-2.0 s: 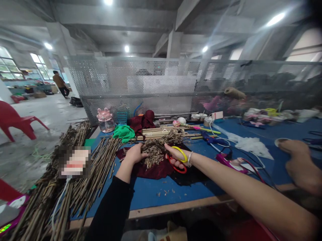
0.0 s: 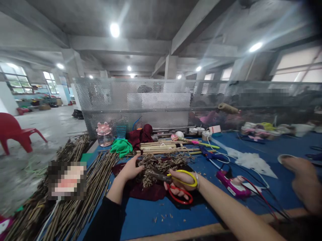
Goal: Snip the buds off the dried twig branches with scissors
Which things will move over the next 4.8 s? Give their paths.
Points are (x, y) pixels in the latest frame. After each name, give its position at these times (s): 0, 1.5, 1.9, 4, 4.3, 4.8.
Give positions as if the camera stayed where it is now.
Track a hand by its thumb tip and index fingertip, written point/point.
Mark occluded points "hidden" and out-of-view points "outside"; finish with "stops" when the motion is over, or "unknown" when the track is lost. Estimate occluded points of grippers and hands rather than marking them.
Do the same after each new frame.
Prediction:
scissors with red and yellow handles: (175, 183) (185, 158) (184, 159) hidden (170, 181) (170, 180)
left hand: (142, 165)/(140, 155) (149, 159)/(148, 158) (150, 155)/(148, 155) (146, 170)/(144, 173) stops
right hand: (167, 168)/(166, 189) (189, 149)/(178, 153) (187, 149)/(176, 154) unknown

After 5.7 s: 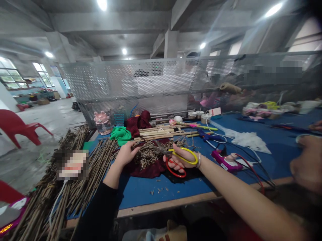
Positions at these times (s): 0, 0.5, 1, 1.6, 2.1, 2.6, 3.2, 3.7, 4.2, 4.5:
scissors with red and yellow handles: (175, 157) (191, 147) (191, 147) (190, 146) (189, 149) (189, 148) (189, 147) (200, 143) (196, 144) (189, 148)
bunch of dried twigs with buds: (150, 153) (154, 153) (151, 151) (152, 152) (150, 151) (150, 151) (150, 147) (150, 144) (152, 144) (148, 142)
left hand: (138, 149)/(139, 145) (134, 153)/(137, 150) (132, 144)/(135, 141) (137, 122)/(137, 120) (135, 146)/(135, 147) (141, 143)/(137, 147) (139, 134)/(138, 132) (169, 152)/(169, 142) (156, 139)/(156, 133) (138, 150)/(143, 140)
right hand: (171, 143)/(166, 160) (198, 137)/(183, 144) (196, 138)/(183, 143) (195, 138)/(182, 144) (191, 140)/(180, 144) (190, 140)/(180, 144) (191, 139)/(181, 143) (210, 135)/(195, 137) (202, 136)/(190, 139) (191, 139)/(180, 144)

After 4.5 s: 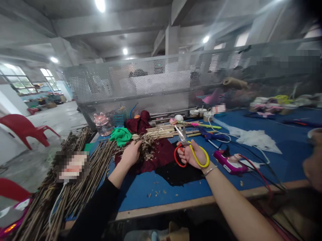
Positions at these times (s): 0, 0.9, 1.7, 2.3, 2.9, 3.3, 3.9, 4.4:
scissors with red and yellow handles: (188, 149) (163, 153) (164, 161) (164, 160) (180, 151) (193, 140) (211, 148) (212, 148)
bunch of dried twigs with buds: (145, 144) (137, 148) (135, 149) (136, 149) (142, 148) (135, 147) stops
short thin dried twig: hidden hidden hidden hidden hidden (202, 171) (202, 171) (163, 150)
left hand: (136, 151)/(141, 141) (136, 157)/(142, 148) (133, 159)/(141, 152) (133, 160)/(142, 153) (140, 148)/(139, 135) (162, 154)/(162, 154) (191, 163)/(188, 162) (163, 154)/(166, 156)
right hand: (190, 139)/(179, 145) (152, 141)/(155, 157) (150, 155)/(158, 163) (150, 154)/(158, 164) (175, 138)/(169, 154) (195, 126)/(180, 139) (205, 142)/(198, 143) (215, 144)/(193, 142)

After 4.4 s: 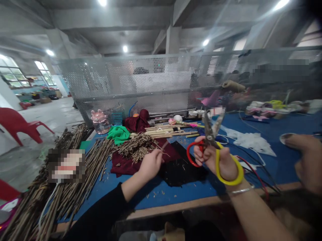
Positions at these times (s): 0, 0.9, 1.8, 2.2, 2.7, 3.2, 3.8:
scissors with red and yellow handles: (213, 149) (157, 148) (155, 156) stops
short thin dried twig: (162, 150) (154, 169) hidden hidden hidden hidden hidden
left hand: (163, 155)/(165, 157) (158, 160)/(156, 164) (148, 152)/(147, 154) (150, 154)/(147, 156) (149, 153)/(146, 155) stops
right hand: (217, 145)/(194, 143) (149, 149)/(151, 144) (146, 161)/(148, 146) (145, 161)/(148, 146) (146, 159)/(148, 150) stops

